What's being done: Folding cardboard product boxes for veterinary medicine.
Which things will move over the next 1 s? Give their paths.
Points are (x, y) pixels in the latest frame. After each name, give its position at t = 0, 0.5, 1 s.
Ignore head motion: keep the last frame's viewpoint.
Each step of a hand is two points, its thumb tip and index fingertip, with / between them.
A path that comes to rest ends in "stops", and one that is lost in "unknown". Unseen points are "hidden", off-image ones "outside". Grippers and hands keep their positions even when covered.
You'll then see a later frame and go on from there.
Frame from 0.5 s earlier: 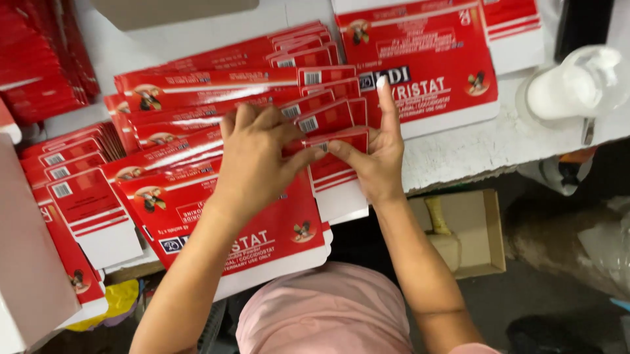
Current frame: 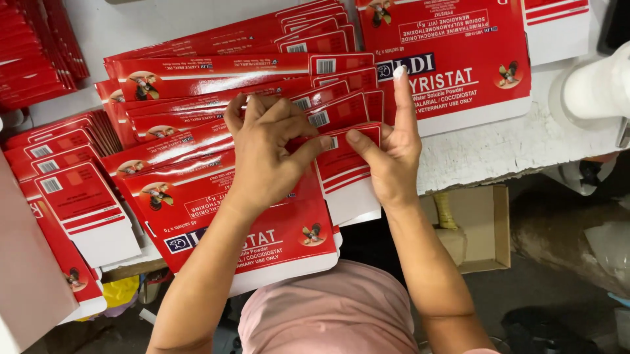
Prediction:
right hand: (349, 133)/(403, 72) (337, 143)/(411, 70) (366, 134)/(410, 73)

